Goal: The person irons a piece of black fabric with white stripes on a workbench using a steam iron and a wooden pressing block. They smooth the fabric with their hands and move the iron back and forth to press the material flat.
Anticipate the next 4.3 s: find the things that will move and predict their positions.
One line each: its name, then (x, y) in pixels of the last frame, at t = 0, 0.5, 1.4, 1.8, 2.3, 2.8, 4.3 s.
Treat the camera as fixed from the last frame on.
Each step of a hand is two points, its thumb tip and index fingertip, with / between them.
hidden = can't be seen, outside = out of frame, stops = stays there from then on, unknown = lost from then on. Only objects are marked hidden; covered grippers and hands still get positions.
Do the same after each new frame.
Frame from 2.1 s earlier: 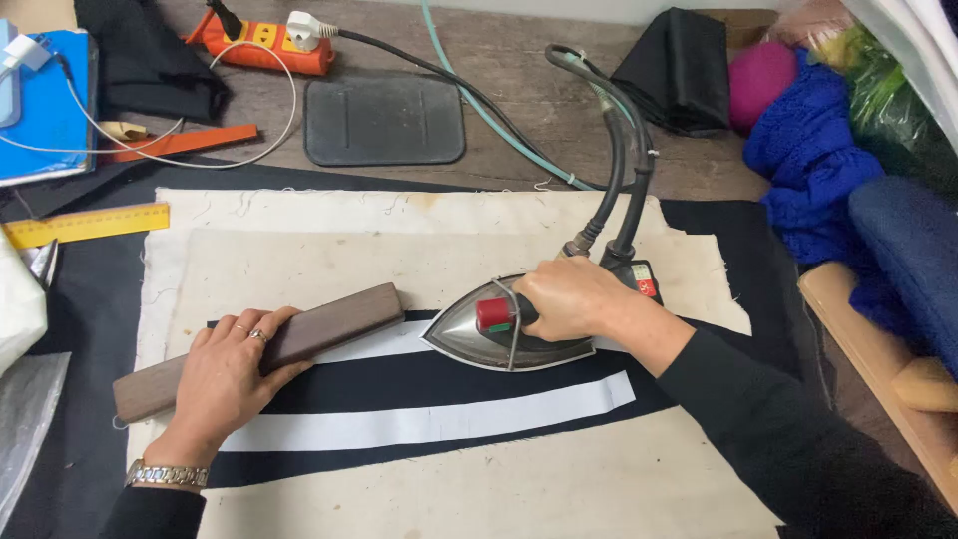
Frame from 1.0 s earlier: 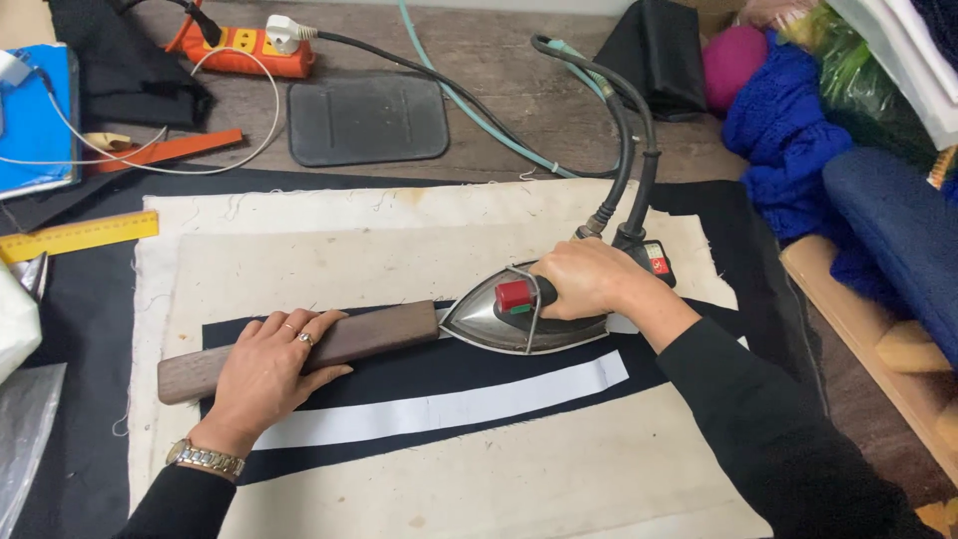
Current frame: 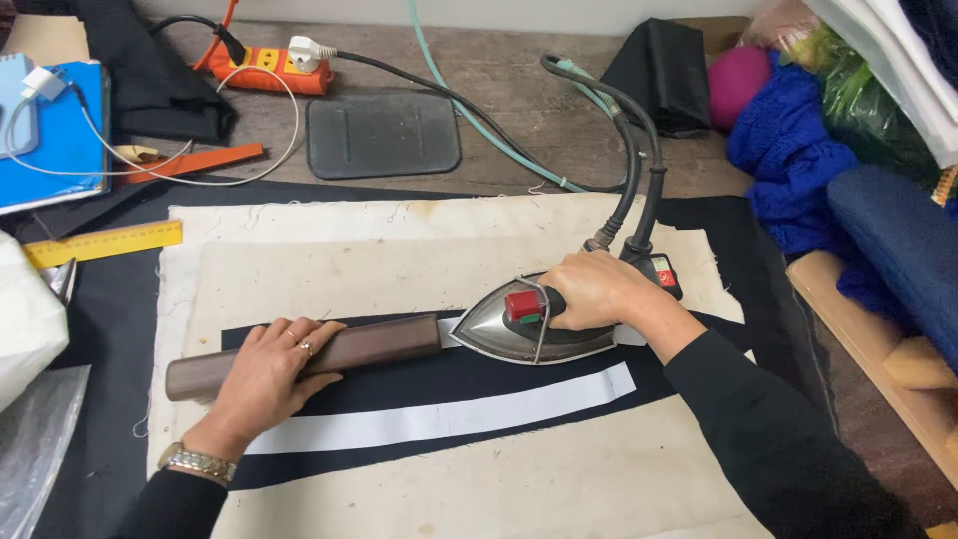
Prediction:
long brown wooden pressing block: (305, 356) (309, 357) (309, 319) (308, 333) (317, 352) (318, 353) (280, 360)
left hand: (332, 381)/(337, 326) (350, 376)/(352, 325) (356, 342)/(347, 290) (343, 360)/(347, 305) (354, 373)/(358, 321) (355, 372)/(358, 321) (291, 386)/(293, 325)

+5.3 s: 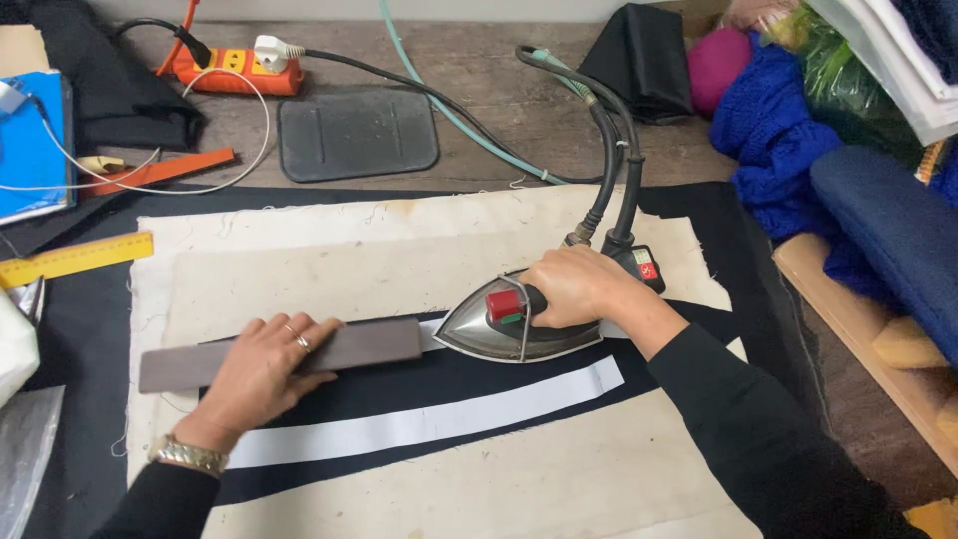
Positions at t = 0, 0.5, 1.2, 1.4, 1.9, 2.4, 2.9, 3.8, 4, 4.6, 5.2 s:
long brown wooden pressing block: (281, 355) (182, 282) stops
left hand: (327, 380)/(336, 326) (374, 321)/(374, 277) (419, 320)/(411, 279) (409, 330)/(402, 285) (301, 343)/(298, 298) (300, 341)/(299, 297) (409, 348)/(398, 353) (414, 350)/(400, 350) (413, 347)/(399, 351) (412, 345)/(399, 350) (407, 349)/(404, 336)

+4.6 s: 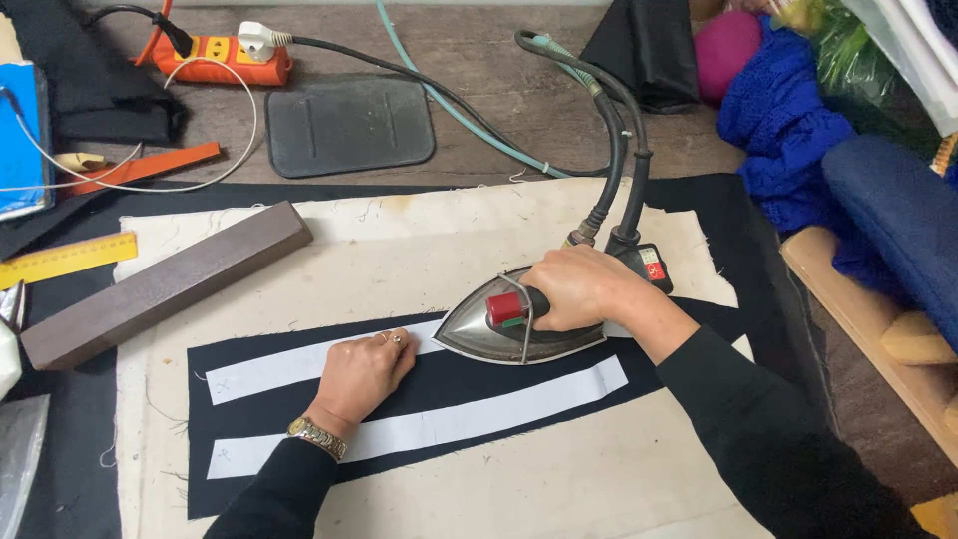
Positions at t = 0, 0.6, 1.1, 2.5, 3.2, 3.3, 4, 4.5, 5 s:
left hand: (410, 346)/(396, 352) (404, 351)/(401, 337) (420, 339)/(420, 323) (438, 391)/(437, 354) (432, 391)/(431, 354) (426, 393)/(424, 356) (358, 410)/(356, 371) (301, 421)/(291, 386) (293, 378)/(292, 373)

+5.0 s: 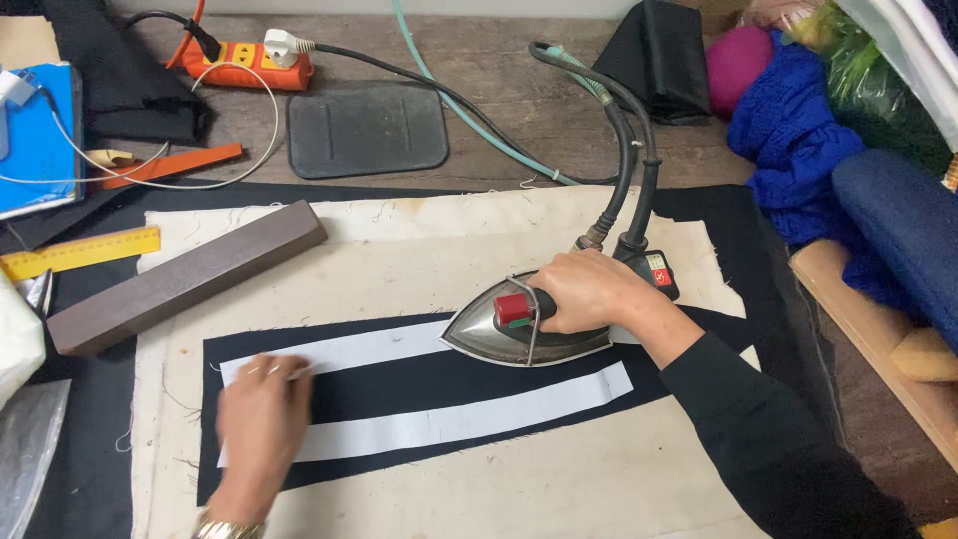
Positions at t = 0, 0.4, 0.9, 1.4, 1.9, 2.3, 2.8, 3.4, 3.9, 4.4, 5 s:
long brown wooden pressing block: (189, 277) (189, 277) (189, 277) (189, 277) (189, 277) (189, 277) (189, 277) (189, 280) (192, 287) (292, 371) (290, 332)
left hand: (305, 371)/(304, 366) (419, 338)/(421, 325) (410, 338)/(410, 327) (345, 352)/(348, 338) (261, 367)/(261, 353) (223, 376)/(220, 369) (272, 288)/(251, 238) (279, 271)/(230, 236) (243, 299)/(208, 252) (332, 386)/(321, 335) (330, 355)/(330, 300)

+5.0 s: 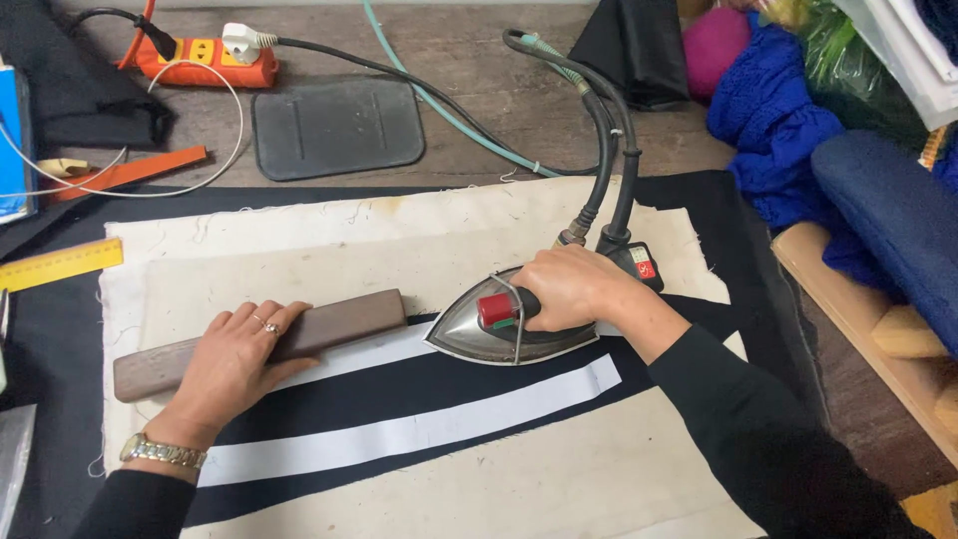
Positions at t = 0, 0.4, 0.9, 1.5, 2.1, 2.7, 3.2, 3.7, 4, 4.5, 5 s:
steam iron with red knob: (530, 314) (528, 315) (532, 314) (602, 304) stops
long brown wooden pressing block: (262, 344) (270, 381) (269, 382) (271, 382) (339, 361) (355, 354) (355, 356) (355, 355) (356, 356) (354, 355) (332, 364)
left hand: (308, 365)/(304, 308) (318, 398)/(316, 342) (321, 401)/(314, 346) (321, 398)/(319, 344) (387, 381)/(388, 326) (402, 375)/(402, 319) (402, 376)/(400, 318) (403, 376)/(401, 319) (403, 375)/(401, 318) (399, 376)/(396, 318) (376, 383)/(370, 327)
right hand: (524, 325)/(525, 303) (512, 333)/(521, 311) (521, 331)/(529, 315) (595, 318)/(609, 309) stops

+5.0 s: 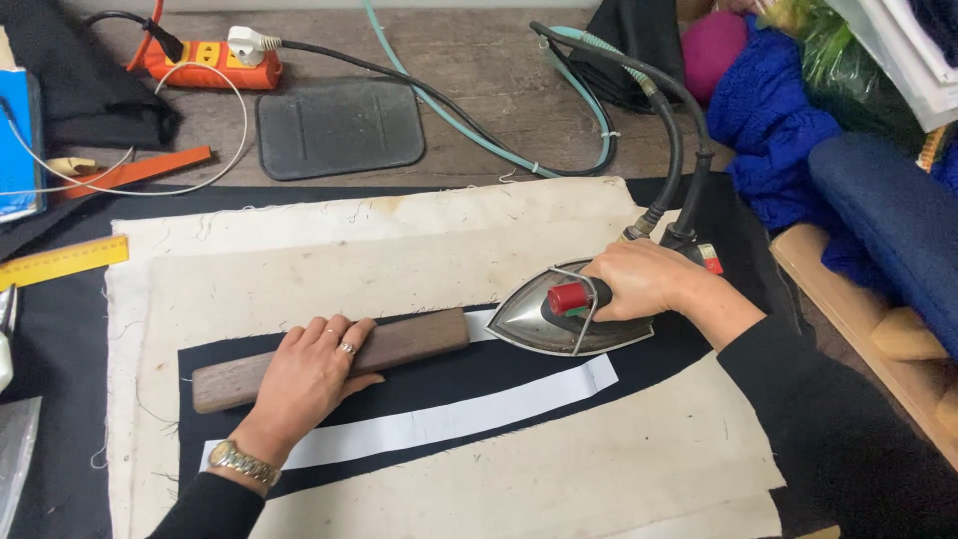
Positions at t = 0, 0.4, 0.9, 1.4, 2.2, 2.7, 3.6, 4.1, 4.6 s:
long brown wooden pressing block: (331, 359) (283, 366) (281, 338) (321, 355) (350, 347) stops
left hand: (373, 379)/(369, 323) (338, 384)/(324, 324) (318, 360)/(312, 308) (358, 375)/(360, 322) (394, 374)/(391, 322) (328, 501)/(325, 460) (302, 491)/(288, 458) (338, 471)/(356, 443) (367, 468)/(380, 433)
right hand: (590, 315)/(600, 302) (589, 315)/(608, 298) (592, 313)/(601, 304) (592, 312)/(601, 303) (593, 308)/(603, 294) (568, 427)/(556, 410) (397, 491)/(381, 464) (401, 489)/(384, 465) (430, 487)/(421, 455)

